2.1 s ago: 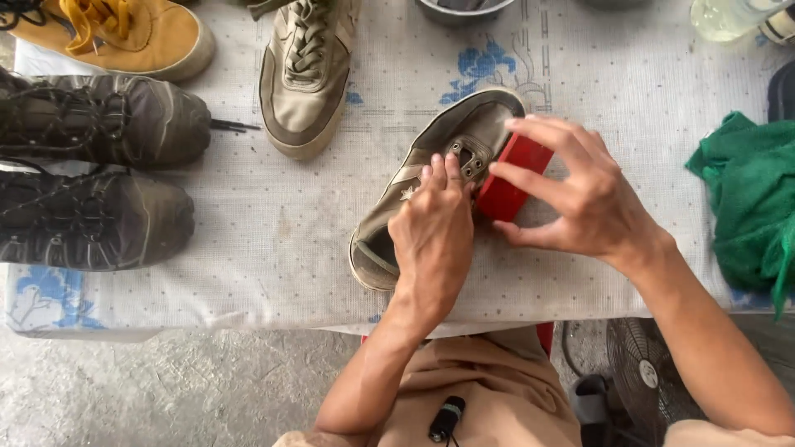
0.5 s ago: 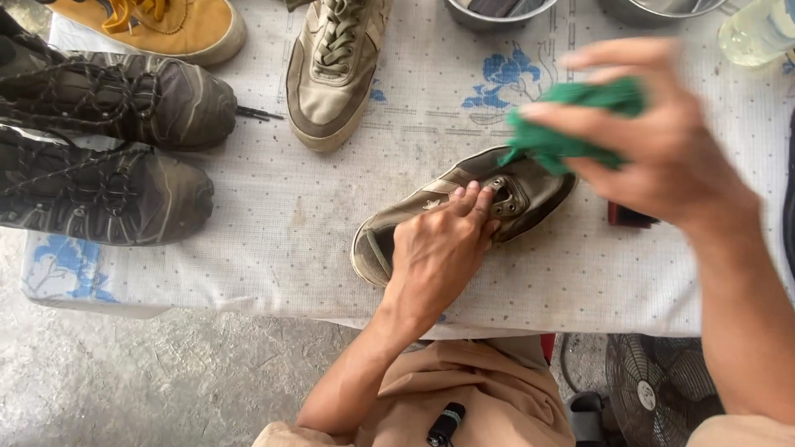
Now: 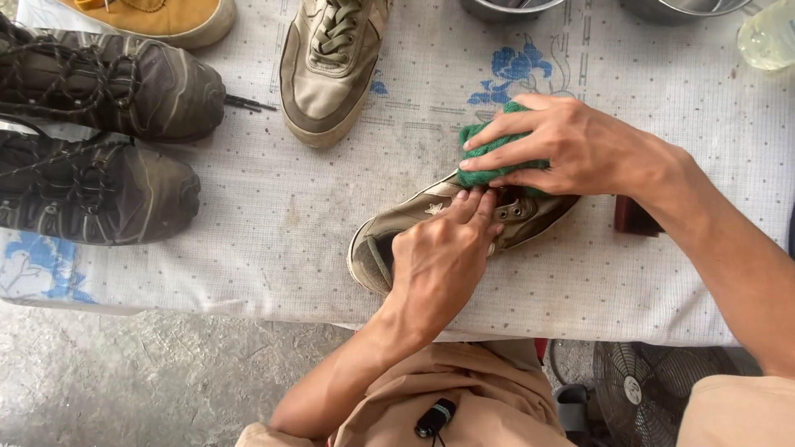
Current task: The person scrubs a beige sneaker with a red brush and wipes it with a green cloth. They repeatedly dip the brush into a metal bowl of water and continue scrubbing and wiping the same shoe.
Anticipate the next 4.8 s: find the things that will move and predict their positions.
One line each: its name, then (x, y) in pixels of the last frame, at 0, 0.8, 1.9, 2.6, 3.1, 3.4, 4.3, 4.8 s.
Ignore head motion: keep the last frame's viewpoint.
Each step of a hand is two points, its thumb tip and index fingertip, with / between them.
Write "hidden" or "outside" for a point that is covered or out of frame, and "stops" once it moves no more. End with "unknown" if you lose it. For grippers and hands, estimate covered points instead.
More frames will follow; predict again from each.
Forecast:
green cloth: (503, 151) (599, 168) (606, 216) (633, 232) (619, 233) (560, 135) (582, 178) (618, 140)
left hand: (492, 221)/(487, 189) (492, 221)/(492, 194) (503, 222)/(499, 195) (501, 218)/(495, 189) (497, 219)/(497, 192) (496, 217)/(493, 190) (500, 220)/(503, 203) (497, 220)/(501, 203)
right hand: (502, 186)/(468, 170) (573, 174)/(541, 163) (574, 204)/(576, 182) (631, 207)/(642, 187) (595, 213)/(574, 212) (543, 177)/(528, 163) (600, 214)/(569, 213) (625, 194)/(578, 191)

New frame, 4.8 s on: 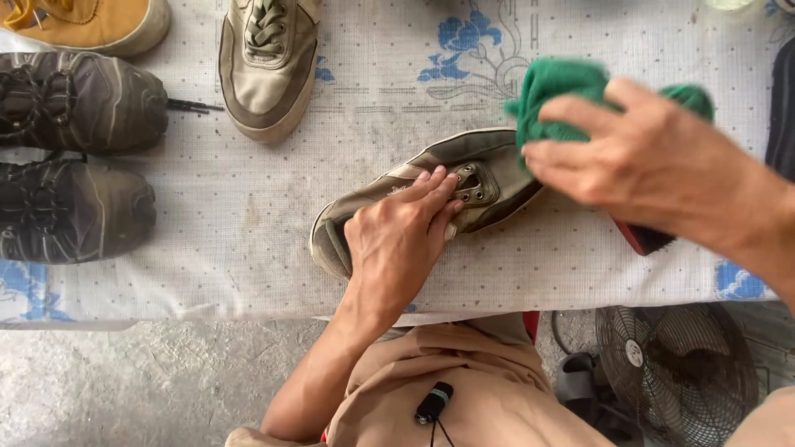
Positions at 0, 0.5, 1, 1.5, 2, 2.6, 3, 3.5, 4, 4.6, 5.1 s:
unlaced beige sneaker: (429, 196) (425, 187) (444, 199) (431, 203) (431, 196) (447, 205) (443, 216) (446, 213) (440, 174) (459, 139) (456, 150)
red scrub brush: (643, 236) (643, 236) (643, 236) (643, 236) (643, 236) (643, 236) (643, 236) (643, 236) (643, 236) (643, 236) (679, 172)
green cloth: (571, 102) (711, 28) (729, 152) stops
left hand: (453, 198)/(456, 180) (452, 186)/(446, 176) (425, 219)/(440, 201) (380, 219)/(397, 185) (371, 195)/(383, 177) (411, 227)/(480, 182) (402, 197)/(392, 204) (450, 292)/(407, 248) (413, 167)/(411, 163) (413, 106)/(405, 129) (407, 136)/(403, 143)
right hand: (577, 157)/(529, 159) (677, 45)/(675, 24) (678, 219)/(687, 166) (453, 278)/(469, 215) (477, 209)/(471, 179) (507, 210)/(485, 198) (468, 238)/(500, 169) (459, 232)/(486, 161) (472, 212)/(514, 80) (577, 157)/(633, 50) (671, 192)/(731, 165)

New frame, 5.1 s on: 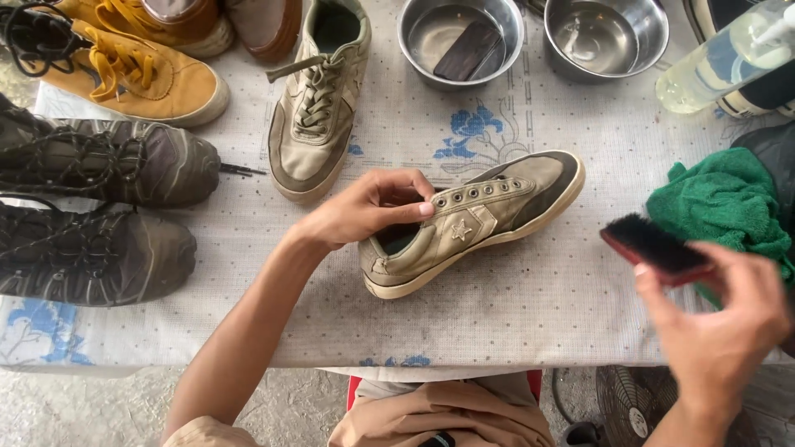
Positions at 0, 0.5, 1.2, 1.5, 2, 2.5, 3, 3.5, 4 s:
unlaced beige sneaker: (472, 223) (461, 221) (455, 215) (446, 199) (448, 199) (448, 199) (447, 197) (447, 202) (458, 190)
red scrub brush: (656, 248) (453, 19) (431, 41) (428, 42) (428, 41) (431, 45) (434, 48) (430, 31) outside
left hand: (432, 211)/(427, 215) (425, 209)/(426, 210) (421, 204)/(419, 208) (395, 178)/(395, 180) (405, 174)/(403, 177) (412, 181)/(425, 172) (409, 179)/(421, 168) (411, 184)/(426, 174) (418, 185)/(430, 168)
right hand: (652, 264)/(697, 244) (471, 35)/outside (452, 47)/(404, 26) (447, 46)/(404, 27) (461, 19)/(432, 28) (449, 41)/(418, 24) (451, 28)/(418, 26) (457, 24)/(416, 7) outside

